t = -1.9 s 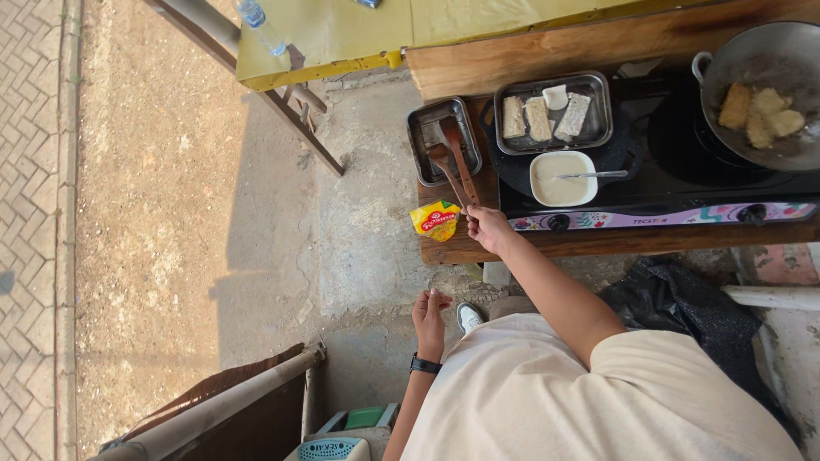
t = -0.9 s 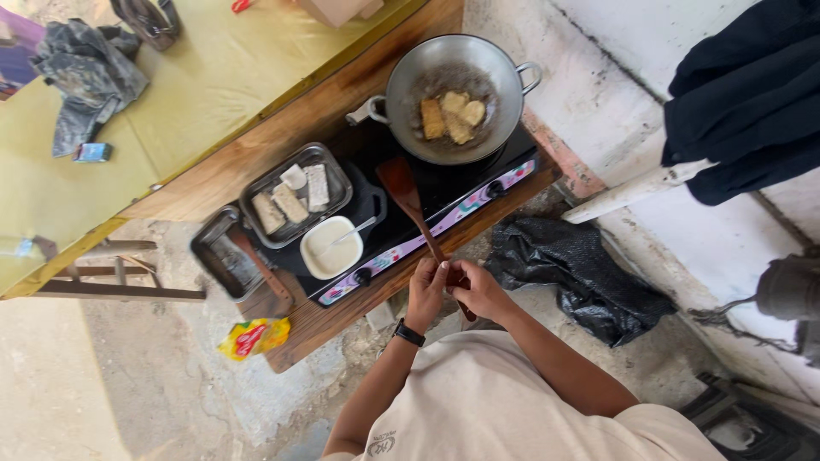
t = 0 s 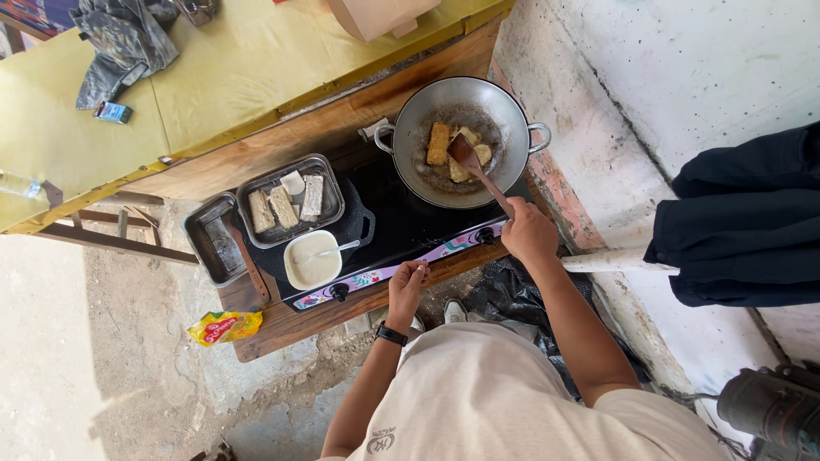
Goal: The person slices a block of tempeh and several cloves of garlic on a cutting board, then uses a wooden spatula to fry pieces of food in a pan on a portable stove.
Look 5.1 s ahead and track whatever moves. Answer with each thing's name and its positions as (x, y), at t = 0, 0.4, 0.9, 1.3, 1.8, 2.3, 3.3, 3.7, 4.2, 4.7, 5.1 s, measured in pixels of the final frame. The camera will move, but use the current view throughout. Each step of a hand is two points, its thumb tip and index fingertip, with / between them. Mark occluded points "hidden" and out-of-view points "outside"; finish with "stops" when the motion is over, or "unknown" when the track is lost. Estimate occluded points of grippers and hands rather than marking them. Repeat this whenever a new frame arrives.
dark wooden spatula: (486, 179) (487, 179) (481, 171) (480, 165) (489, 183) (478, 192) (476, 166) (496, 184) (498, 162) (497, 150) (532, 137)
rectangular battered tempeh slice: (438, 143) (438, 143) (437, 143) (435, 148) (433, 155) (433, 155) (425, 154) (423, 129) stops
irregular battered tempeh piece: (460, 168) (460, 168) (460, 168) (460, 168) (460, 168) (460, 168) (460, 168) (448, 157) (447, 129) (461, 140) (461, 140)
small battered fritter piece: (482, 154) (482, 154) (482, 154) (482, 154) (488, 150) (476, 157) (473, 167) (461, 131) (456, 104) (461, 109) (476, 127)
left hand: (420, 268)/(425, 267) (412, 275)/(417, 275) (410, 272)/(415, 272) (403, 277)/(408, 278) (404, 280)/(408, 281) (404, 282)/(409, 283) (398, 251)/(403, 248) (378, 240)/(384, 243) (388, 228)/(392, 231) (388, 235)/(392, 238) (386, 237)/(392, 240)
right hand: (512, 221)/(513, 199) (507, 221)/(512, 200) (502, 214)/(506, 194) (502, 213)/(506, 194) (507, 225)/(513, 204) (495, 230)/(500, 210) (494, 213)/(500, 192) (521, 225)/(522, 203) (520, 202)/(523, 182) (517, 196)/(518, 172) (548, 183)/(552, 163)

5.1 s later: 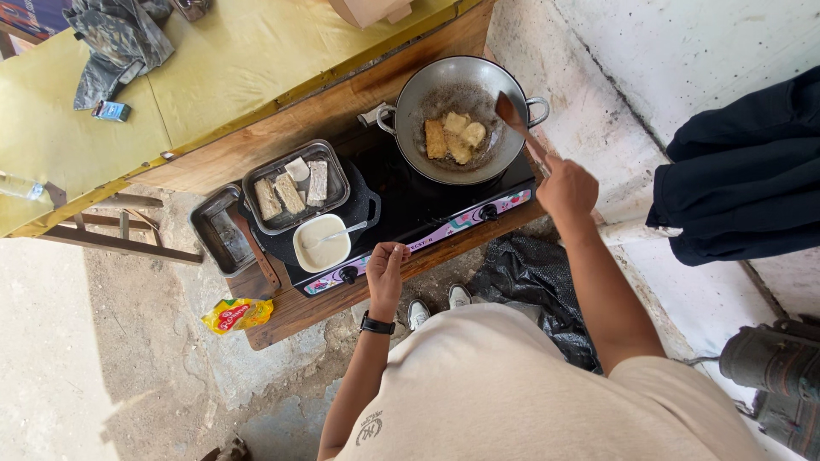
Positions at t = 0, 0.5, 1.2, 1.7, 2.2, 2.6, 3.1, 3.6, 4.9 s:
dark wooden spatula: (528, 137) (519, 162) (489, 170) (497, 156) (492, 164) (508, 158) (513, 166) (491, 144) (517, 147)
rectangular battered tempeh slice: (434, 138) (426, 126) (461, 124) (475, 136) (503, 124) (503, 124) (503, 124) (503, 124) (469, 141)
irregular battered tempeh piece: (457, 149) (433, 150) (429, 126) (439, 129) (471, 124) (471, 125) (475, 132) stops
small battered fritter piece: (473, 133) (452, 159) (447, 143) (457, 119) (444, 134) (451, 136) (451, 136) (452, 104) (439, 113)
right hand: (549, 179)/(551, 159) (548, 184)/(549, 176) (516, 191)/(514, 180) (523, 184)/(524, 170) (522, 195)/(519, 175) (532, 198)/(536, 179) (534, 193)/(535, 183) (508, 178)/(513, 163) (538, 178)/(536, 165)

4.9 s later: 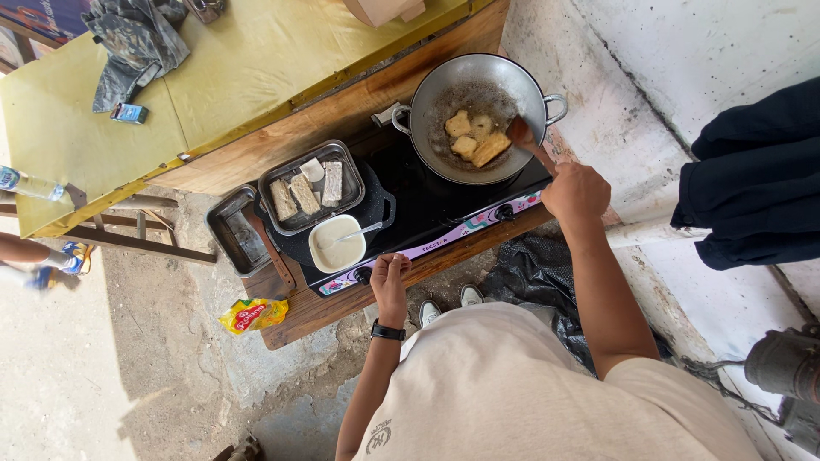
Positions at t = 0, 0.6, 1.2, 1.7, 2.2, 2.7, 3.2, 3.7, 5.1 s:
dark wooden spatula: (537, 151) (502, 180) (512, 173) (525, 142) (519, 170) (504, 171) (509, 171) (512, 168) (547, 190)
rectangular battered tempeh slice: (491, 150) (450, 142) (451, 141) (451, 141) (451, 141) (451, 141) (460, 140) (473, 133) (473, 133)
irregular battered tempeh piece: (459, 124) (459, 124) (497, 109) (485, 131) (473, 154) (459, 159) (480, 121) (487, 157) (518, 142)
small battered fritter piece: (464, 147) (464, 147) (464, 147) (464, 147) (496, 138) (492, 138) (492, 138) (502, 136) (524, 126)
left hand: (396, 255)/(401, 260) (399, 255)/(403, 260) (400, 259)/(405, 264) (399, 261)/(404, 265) (399, 261)/(403, 265) (397, 263)/(402, 268) (401, 262)/(405, 268) (404, 260)/(409, 265) (404, 267)/(412, 272)
right hand: (557, 185)/(556, 172) (531, 200)/(532, 193) (526, 209)/(535, 195) (548, 186)/(545, 167) (548, 205)/(548, 185) (541, 202)/(535, 185) (537, 207)/(540, 189) (535, 211)/(540, 193) (546, 241)/(558, 231)

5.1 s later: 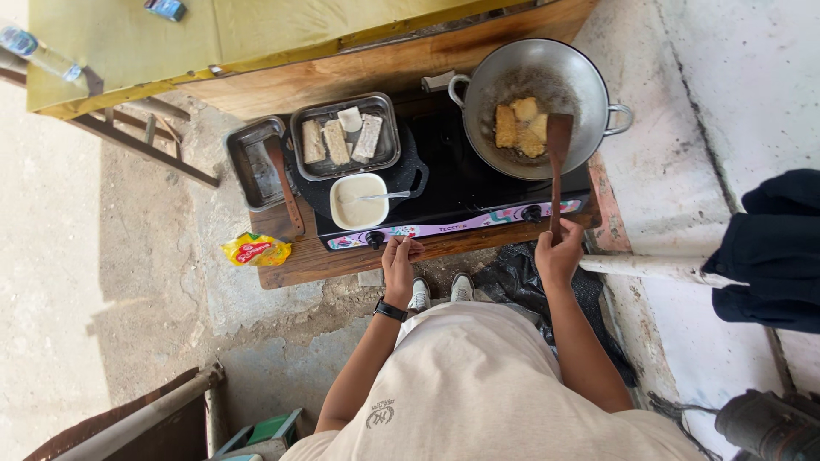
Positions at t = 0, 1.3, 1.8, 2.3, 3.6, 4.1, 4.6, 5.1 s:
dark wooden spatula: (556, 179) (274, 174) (275, 179) (263, 176) hidden hidden hidden hidden
left hand: (405, 239)/(412, 245) (291, 202)/(298, 202) (298, 204)/(287, 203) (288, 206)/(278, 206) outside outside outside outside
right hand: (548, 229)/(561, 221) (391, 236)/(393, 225) (424, 237)/(427, 229) (428, 246)/(430, 238) outside outside outside outside

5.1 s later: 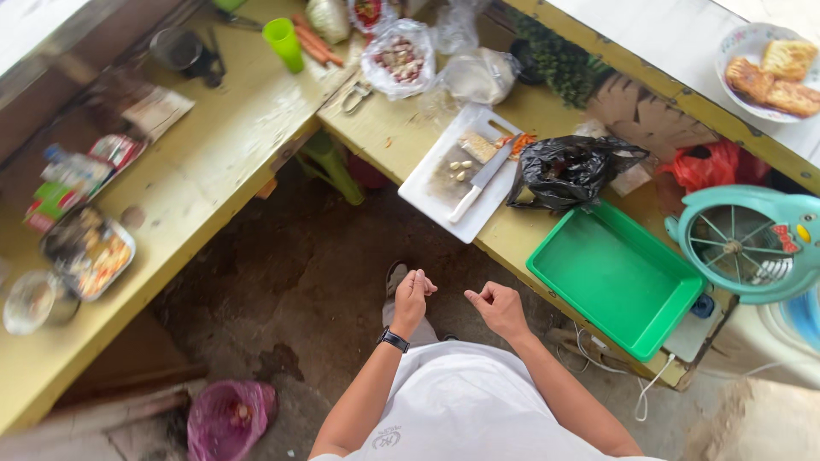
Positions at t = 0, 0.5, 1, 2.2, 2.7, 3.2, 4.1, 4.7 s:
white-handled kitchen knife: (482, 181) (482, 181) (508, 227) (498, 220) (495, 214) (487, 195) (453, 186) (469, 194)
small shallot: hidden hidden hidden hidden hidden (435, 119) (440, 184) (449, 190)
left hand: (421, 271)/(428, 285) (424, 209)/(420, 204) (416, 201)/(415, 201) (436, 111)/(442, 106) (432, 99)/(440, 92) (431, 118)/(435, 115) (447, 181)/(455, 178) (453, 192)/(454, 191)
right hand: (467, 291)/(484, 303) (443, 245)/(457, 244) (466, 243)/(477, 248) (432, 215)/(435, 215) (432, 207)/(435, 207) (439, 175)/(444, 176) (428, 180)/(449, 161) (440, 199)/(455, 186)

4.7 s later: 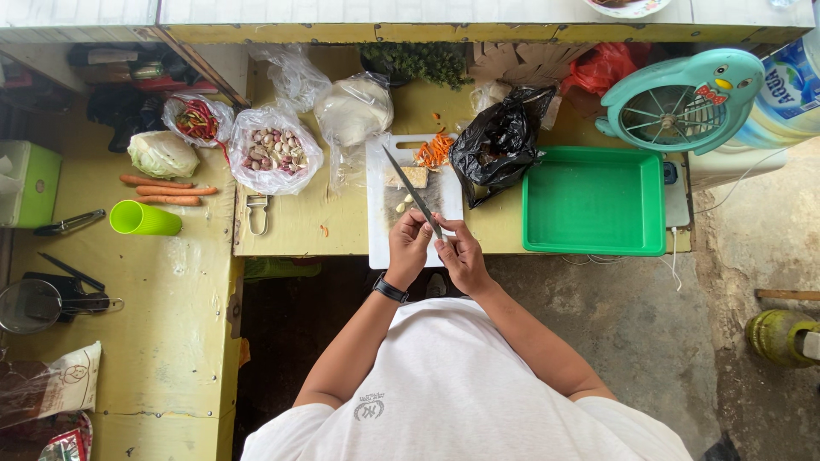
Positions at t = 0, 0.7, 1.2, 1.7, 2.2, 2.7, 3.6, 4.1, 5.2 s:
white-handled kitchen knife: (418, 200) (457, 197) (489, 186) (493, 154) (396, 174) (404, 160) (420, 161) (393, 170) (399, 173)
small shallot: (427, 223) (444, 219) (423, 210) (425, 194) (411, 185) stops
left hand: (432, 221)/(431, 220) (442, 219)/(447, 217) (419, 213)/(426, 209) (423, 198)/(426, 191) (410, 187)/(413, 178) (410, 188)/(412, 182) (410, 191)/(413, 182) stops
right hand: (437, 241)/(435, 218) (470, 227)/(463, 230) (490, 205)/(477, 196) (493, 170)/(495, 163) (419, 208)/(424, 176) (423, 209)/(424, 177) (433, 209)/(418, 184) (418, 214)/(419, 181) (422, 216)/(423, 180)

